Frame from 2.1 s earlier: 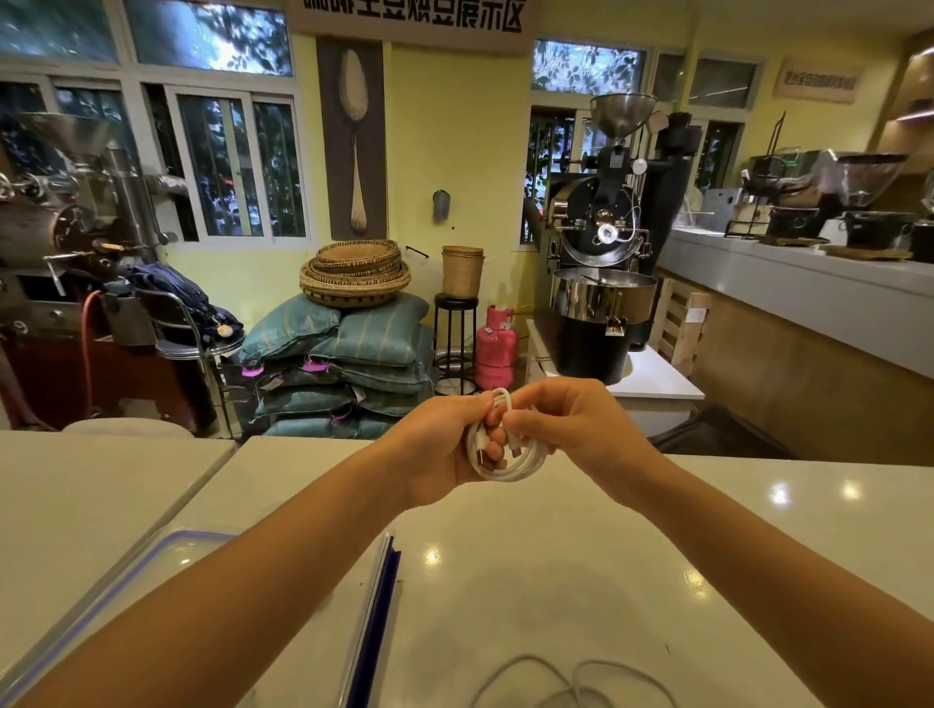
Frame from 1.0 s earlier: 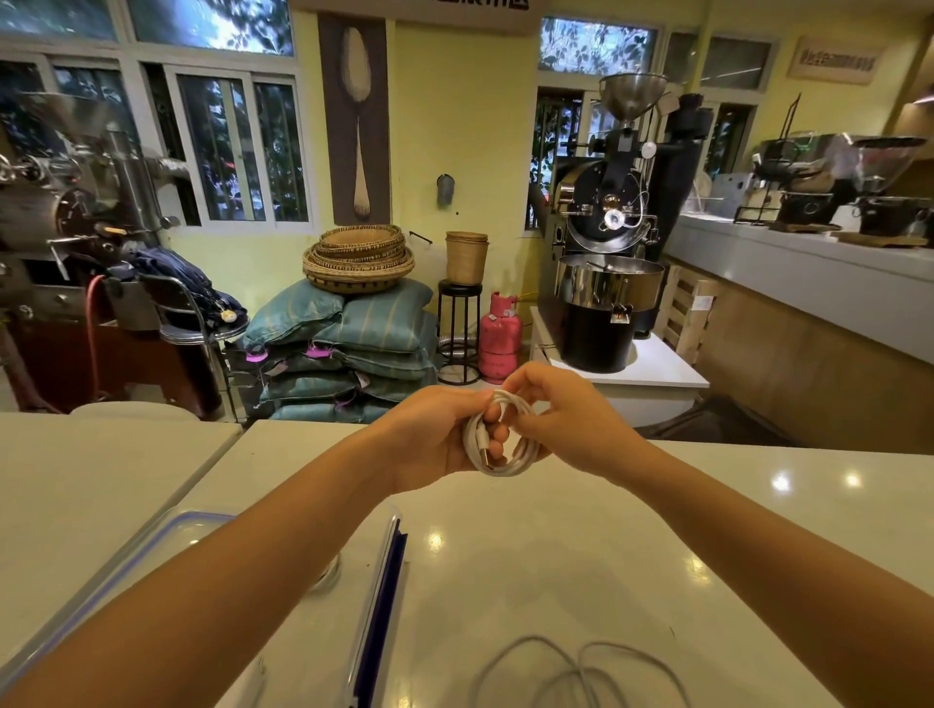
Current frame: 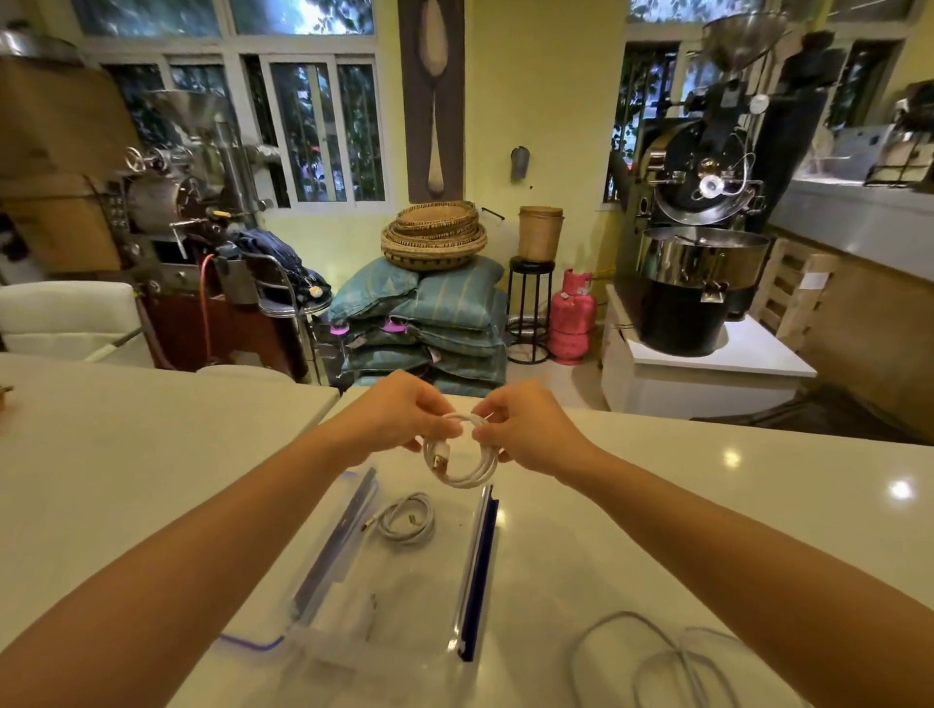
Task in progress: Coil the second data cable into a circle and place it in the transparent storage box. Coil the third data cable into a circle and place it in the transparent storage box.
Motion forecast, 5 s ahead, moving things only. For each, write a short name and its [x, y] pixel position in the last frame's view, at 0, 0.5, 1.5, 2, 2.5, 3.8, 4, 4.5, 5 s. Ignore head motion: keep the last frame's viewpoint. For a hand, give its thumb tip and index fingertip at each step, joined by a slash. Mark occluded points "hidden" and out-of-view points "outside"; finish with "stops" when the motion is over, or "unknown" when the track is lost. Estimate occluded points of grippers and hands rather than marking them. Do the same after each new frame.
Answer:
coiled white data cable: [461, 451] [429, 511] [428, 514] [434, 515] [439, 518] [454, 519] stops
light grey data cable: [664, 664] [664, 664] [664, 664] [664, 664] [664, 664] [664, 664] [657, 686] [664, 651] [675, 615]
left hand: [465, 423]/[467, 425] [433, 483]/[427, 484] [423, 486]/[423, 511] [421, 488]/[424, 510] [425, 483]/[427, 500] [669, 613]/[667, 607] [687, 622]/[668, 615] [749, 516]/[783, 558] [789, 390]/[839, 421]
right hand: [467, 428]/[463, 418] [452, 474]/[448, 470] [441, 484]/[444, 481] [445, 483]/[445, 480] [448, 478]/[447, 477] [703, 629]/[675, 590] [708, 633]/[692, 609] [739, 510]/[746, 513] [747, 363]/[743, 372]

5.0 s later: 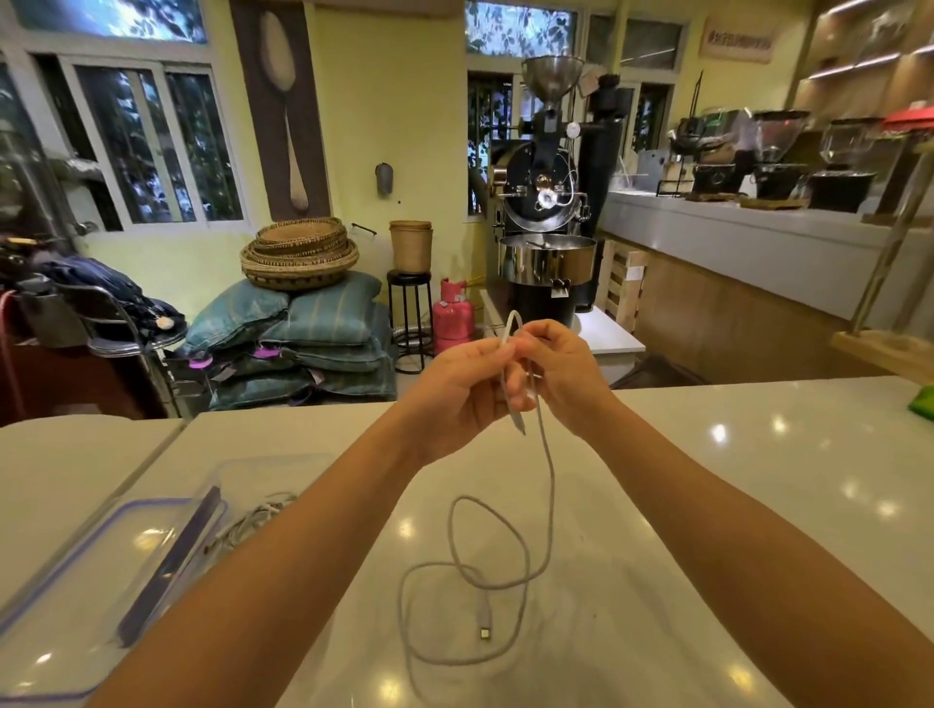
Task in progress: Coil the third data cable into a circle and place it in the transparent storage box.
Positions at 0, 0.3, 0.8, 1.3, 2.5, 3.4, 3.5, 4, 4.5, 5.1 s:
light grey data cable: [493, 547] [489, 533] [486, 443] [479, 344] [484, 417] [457, 302] [462, 308] [446, 376] [400, 390] [396, 334]
left hand: [515, 346]/[539, 361] [504, 323]/[534, 327] [454, 278]/[461, 296] [462, 331]/[450, 350] [470, 282]/[470, 299] [463, 350]/[458, 376] [460, 336]/[454, 372] [462, 310]/[462, 344] [453, 263]/[460, 283] [444, 318]/[450, 334]
right hand: [512, 334]/[508, 340] [483, 342]/[469, 339] [428, 393]/[404, 395] [477, 346]/[485, 353] [417, 360]/[406, 370] [517, 254]/[499, 271] [504, 258]/[485, 267] [463, 316]/[462, 343] [412, 388]/[403, 388] [421, 294]/[431, 319]

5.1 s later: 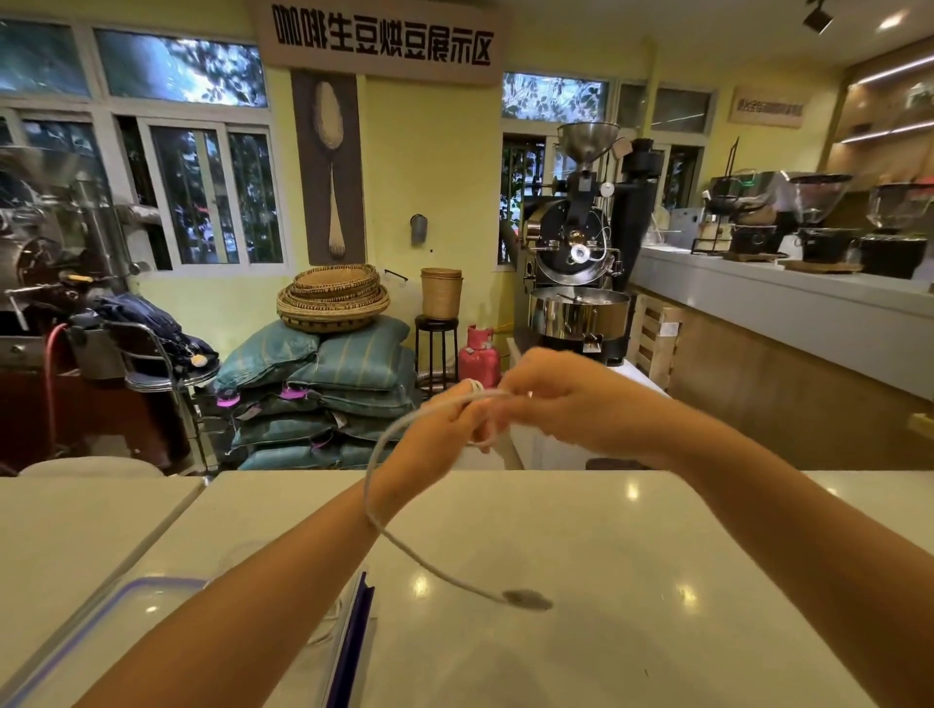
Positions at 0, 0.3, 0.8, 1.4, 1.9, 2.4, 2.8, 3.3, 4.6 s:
light grey data cable: [445, 431] [489, 372] [514, 450] [468, 447] [448, 346] [480, 367] [481, 375] [489, 385] [478, 401]
left hand: [492, 401]/[499, 420] [506, 421]/[508, 464] [531, 418]/[535, 459] [492, 346]/[504, 371] [472, 351]/[474, 377] [495, 373]/[502, 415] [503, 389]/[501, 426] [508, 380]/[520, 406] [489, 368]/[510, 417]
right hand: [478, 390]/[491, 422] [528, 310]/[526, 332] [516, 366]/[498, 374] [450, 476]/[437, 461] [477, 408]/[459, 420] [497, 329]/[478, 331] [482, 335]/[487, 312] [501, 348]/[475, 343] [482, 341]/[474, 357]

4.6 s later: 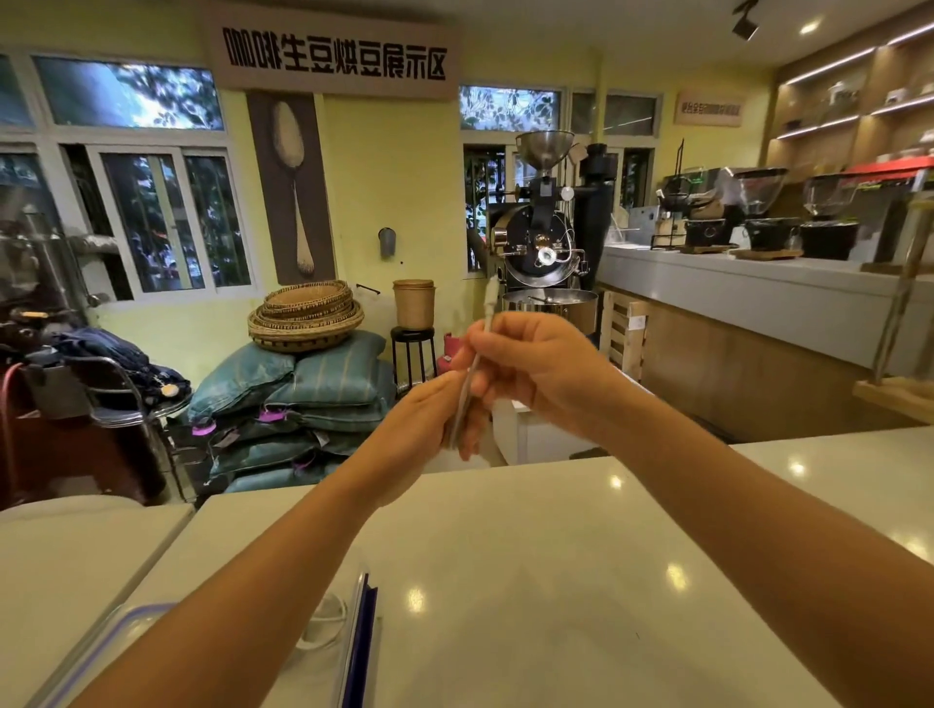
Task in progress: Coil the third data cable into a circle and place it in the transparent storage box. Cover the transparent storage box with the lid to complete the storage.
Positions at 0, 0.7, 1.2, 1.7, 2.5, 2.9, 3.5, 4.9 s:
light grey data cable: [466, 394] [447, 431] [453, 433] [440, 431] [410, 434] [385, 452] [311, 548] outside
left hand: [473, 364]/[496, 406] [454, 395]/[470, 423] [454, 392]/[462, 424] [434, 380]/[435, 413] [408, 380]/[418, 412] [384, 400]/[401, 432] [328, 494]/[336, 523] [285, 690]/[286, 678]
right hand: [465, 340]/[459, 354] [460, 345]/[446, 374] [459, 372]/[441, 390] [451, 391]/[439, 399] [420, 441]/[417, 395] [389, 436]/[376, 428] [326, 565]/[317, 529] outside/[311, 696]

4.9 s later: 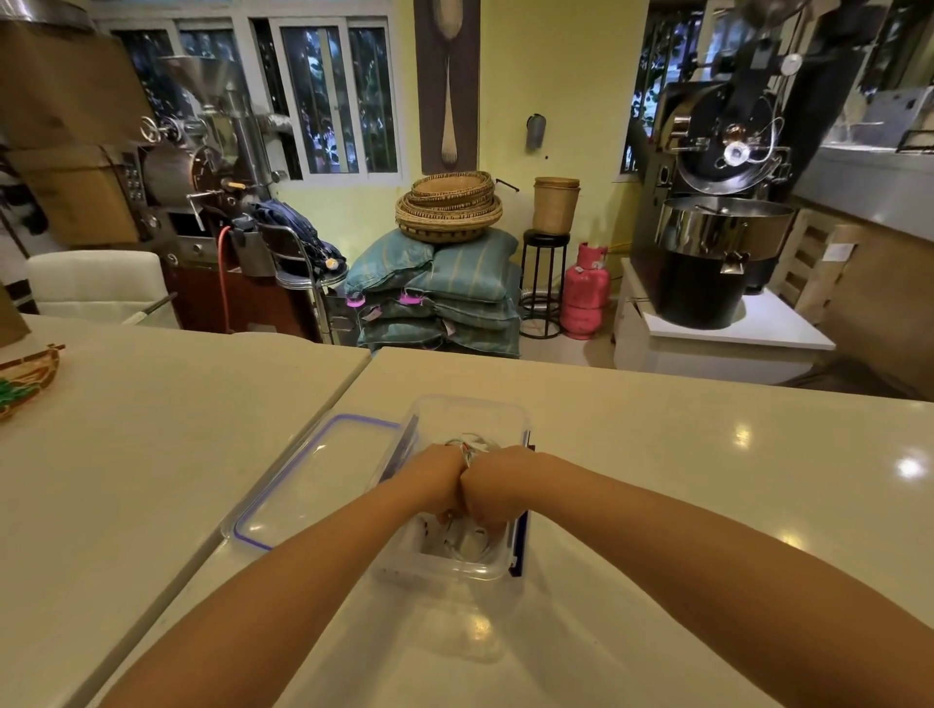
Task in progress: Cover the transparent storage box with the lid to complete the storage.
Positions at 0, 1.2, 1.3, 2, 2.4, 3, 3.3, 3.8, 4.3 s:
clear lid with blue rim: [318, 482] [328, 490] [328, 490] [331, 459] [365, 418] [439, 396] [443, 446] [442, 467] [442, 474]
left hand: [459, 499]/[456, 492] [266, 469]/[263, 472] [264, 469]/[261, 473] [332, 395]/[325, 399] [335, 361]/[334, 380] [370, 375]/[376, 404] [382, 405]/[383, 425] [379, 430]/[376, 440] [379, 444]/[376, 444]
right hand: [481, 519]/[477, 509] [426, 451]/[408, 450] [414, 448]/[399, 445] [324, 380]/[346, 400] [372, 370]/[370, 385] [506, 361]/[499, 384] [509, 421]/[524, 462] [506, 447]/[523, 495] [505, 457]/[525, 493]

